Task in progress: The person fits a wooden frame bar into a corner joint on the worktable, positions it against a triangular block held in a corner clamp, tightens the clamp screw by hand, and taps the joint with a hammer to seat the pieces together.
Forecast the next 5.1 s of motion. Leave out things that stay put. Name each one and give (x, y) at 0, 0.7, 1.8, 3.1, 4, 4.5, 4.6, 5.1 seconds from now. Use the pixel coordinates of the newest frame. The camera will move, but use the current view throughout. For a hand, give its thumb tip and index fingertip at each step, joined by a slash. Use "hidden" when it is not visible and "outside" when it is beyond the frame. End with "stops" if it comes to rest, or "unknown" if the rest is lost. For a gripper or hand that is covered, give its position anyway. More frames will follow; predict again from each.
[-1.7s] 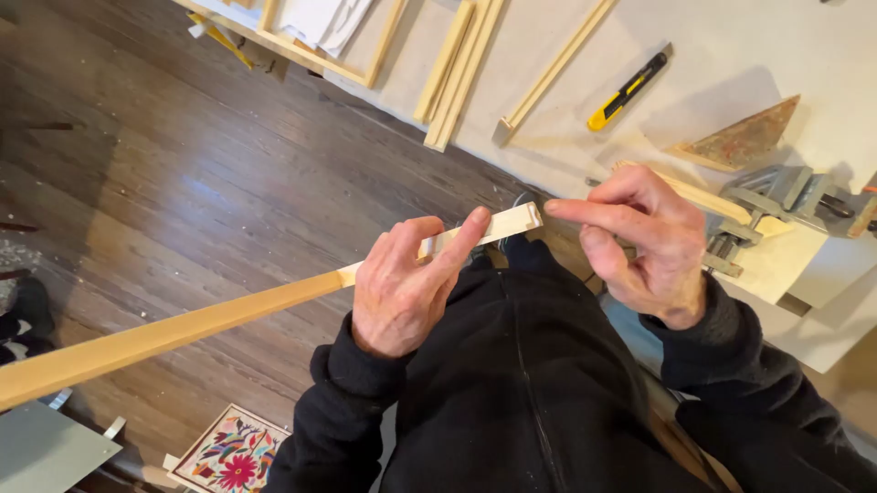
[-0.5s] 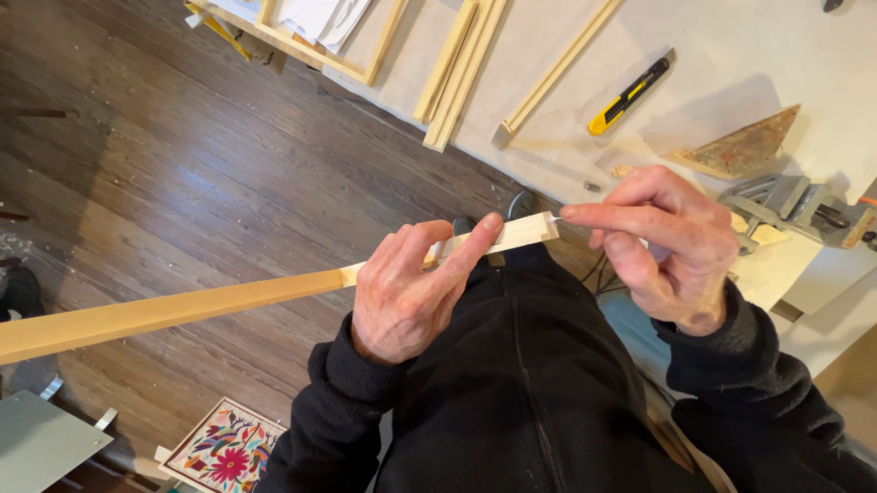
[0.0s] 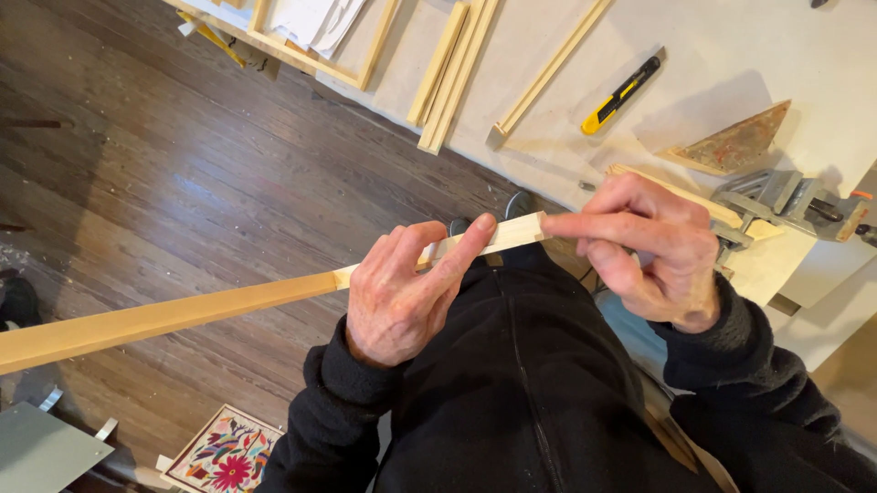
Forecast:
L-shaped wooden frame half: (337, 279) (334, 278) (328, 270) (588, 173) outside outside outside outside
L-shaped wooden frame half: (548, 74) (548, 74) (548, 74) (548, 74) (618, 15) (500, 114) (493, 105) (469, 158)
left hand: (455, 268)/(489, 219) (455, 265)/(490, 215) (452, 269)/(491, 225) (629, 331)/(685, 345) (620, 57)/(612, 6) (606, 41)/(613, 18) (606, 44)/(615, 22) (608, 148)/(648, 103)
right hand: (592, 233)/(559, 218) (609, 245)/(570, 224) (613, 216)/(580, 188) (615, 213)/(620, 133) outside outside (873, 148)/outside (843, 163)/(835, 137)

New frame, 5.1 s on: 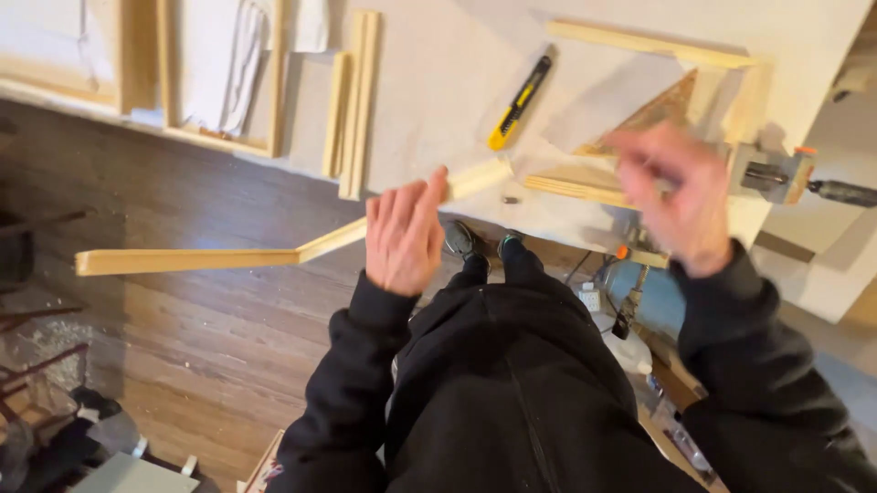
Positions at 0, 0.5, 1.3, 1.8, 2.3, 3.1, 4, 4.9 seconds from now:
L-shaped wooden frame half: (300, 255) (223, 351) (214, 365) (212, 366) (210, 366) (213, 364) (198, 373) (321, 348)
left hand: (422, 206)/(430, 164) (384, 333)/(390, 292) (374, 350)/(381, 310) (375, 355)/(380, 313) (374, 358)/(379, 315) (373, 355)/(381, 316) (346, 359)/(344, 317) outside
right hand: (631, 161)/(615, 139) (516, 301)/(484, 289) (526, 339)/(486, 338) (529, 332)/(499, 330) (526, 332)/(479, 324) (532, 326)/(492, 321) (559, 348)/(519, 336) (447, 289)/(499, 159)

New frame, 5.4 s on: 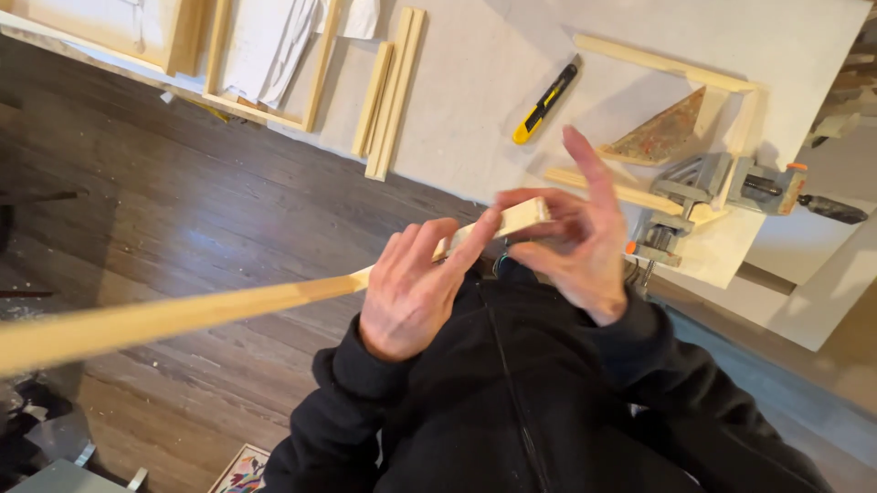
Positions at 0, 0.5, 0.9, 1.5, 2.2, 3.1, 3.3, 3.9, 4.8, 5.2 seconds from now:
L-shaped wooden frame half: (354, 282) (337, 287) (335, 283) (333, 284) (333, 283) (330, 285) (329, 285) (327, 282) (322, 279) (321, 276)
left hand: (459, 266)/(490, 212) (444, 268)/(479, 222) (439, 272)/(474, 222) (441, 272)/(476, 222) (442, 276)/(478, 224) (438, 271)/(475, 219) (436, 274)/(473, 219) (436, 272)/(472, 219) (431, 276)/(466, 224) (427, 275)/(461, 223)
right hand: (516, 243)/(571, 136) (565, 226)/(539, 208) (575, 234)/(548, 224) (563, 227)/(541, 207) (575, 234)/(545, 220) (567, 241)/(537, 224) (568, 243)/(536, 226) (569, 250)/(539, 229) (571, 237)/(539, 214) (572, 239)/(542, 214)

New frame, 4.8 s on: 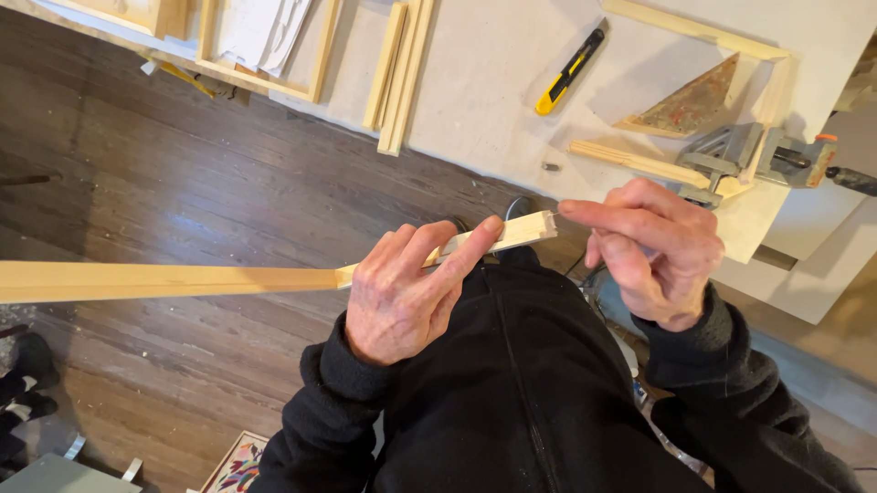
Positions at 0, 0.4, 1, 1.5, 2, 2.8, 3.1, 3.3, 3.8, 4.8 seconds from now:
L-shaped wooden frame half: (784, 56) (784, 56) (784, 56) (784, 56) (784, 56) (784, 56) (784, 56) (784, 56) outside outside
L-shaped wooden frame half: (338, 278) (336, 275) (309, 288) (303, 276) (601, 317) (661, 163) (627, 155) (631, 155) (662, 142) (619, 156)
yellow and black utility knife: (570, 70) (570, 70) (570, 70) (570, 70) (570, 70) (527, 89) (512, 80) (524, 74) stops
paint-stained triangular block: (689, 104) (689, 104) (689, 104) (689, 104) (689, 104) (689, 104) (689, 104) (689, 104) outside (744, 140)
left hand: (452, 271)/(495, 217) (447, 270)/(489, 215) (396, 264)/(422, 227) (400, 266)/(419, 225) (631, 188)/(663, 76) (542, 120)/(538, 99) (562, 106)/(547, 74) (602, 113)/(597, 85) (733, 139)/(752, 112) (612, 123)/(623, 94)
right hand: (604, 228)/(571, 204) (606, 230)/(574, 204) (523, 237)/(519, 221) (524, 283)/(526, 253) (706, 287)/(751, 249) (747, 203)/(765, 161) (723, 203)/(720, 157) (715, 194)/(715, 151) (855, 152)/outside (826, 163)/(873, 124)

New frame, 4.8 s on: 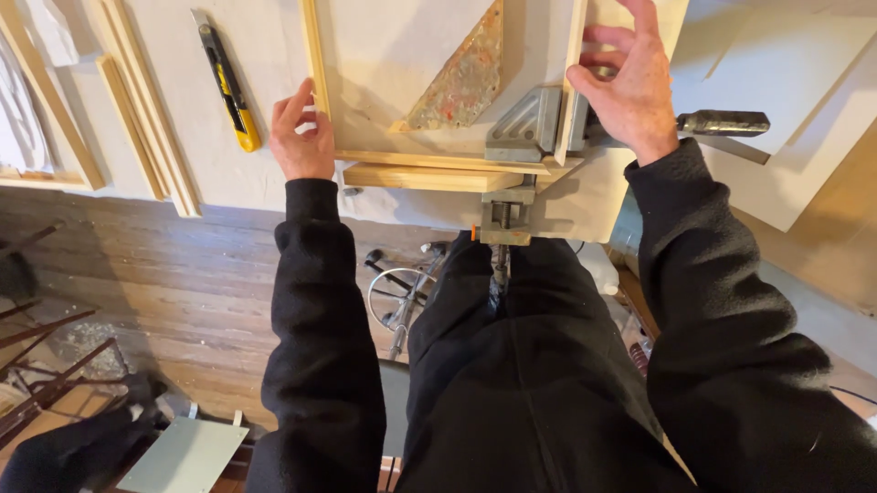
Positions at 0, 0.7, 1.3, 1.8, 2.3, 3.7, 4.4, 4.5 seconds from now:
L-shaped wooden frame half: (574, 48) (579, 44) (586, 24) (586, 20) (566, 99) stops
L-shaped wooden frame half: (336, 153) (340, 154) (340, 154) (340, 154) (327, 155) (317, 155) stops
paint-stained triangular block: (460, 82) (510, 88) (547, 119) (544, 119) (517, 133) (498, 132) (525, 110) (526, 113)
short wooden spacer bar: (432, 179) (432, 179) (432, 179) (432, 179) (432, 181) (468, 172) (479, 169) (481, 171)
left hand: (319, 115)/(310, 79) (474, 106)/(487, 52) (515, 125)/(538, 78) (512, 131)/(529, 91) (440, 197)/(443, 139) (445, 201)/(478, 175) (478, 197)/(500, 181) (477, 196)/(499, 182)
right hand: (573, 73)/outside (580, 75)/(623, 2) (586, 73)/(631, 4) (590, 78)/(628, 7) (529, 159)/(515, 70) (525, 139)/(494, 84) (573, 225)/(585, 213) (499, 281)/(521, 261)

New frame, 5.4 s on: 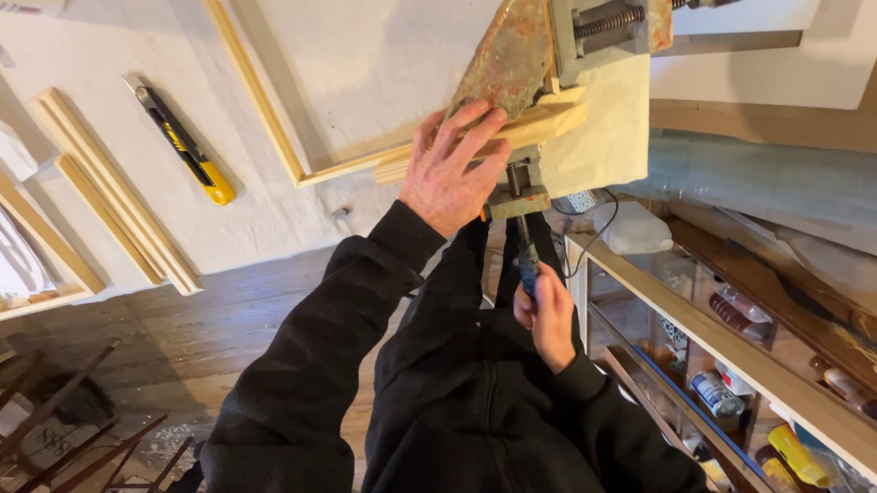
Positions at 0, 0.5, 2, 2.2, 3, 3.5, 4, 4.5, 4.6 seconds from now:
L-shaped wooden frame half: (551, 34) (551, 34) hidden outside outside stops
paint-stained triangular block: (507, 63) (505, 63) (503, 33) (501, 24) (504, 34) (492, 34) (492, 36) (485, 35) (489, 44)
black clamp screw handle: (530, 271) (532, 271) (512, 268) stops
short wooden spacer bar: (480, 144) (479, 144) (462, 148) stops
left hand: (493, 168)/(502, 145) (494, 165)/(501, 143) (528, 161)/(535, 95) (525, 157)/(537, 93) (527, 149)/(543, 90) (521, 148)/(542, 87) (521, 149)/(538, 89) (516, 154)/(535, 93) (518, 156)/(535, 92)
right hand: (542, 274)/(520, 263) (529, 281)/(539, 257) unknown

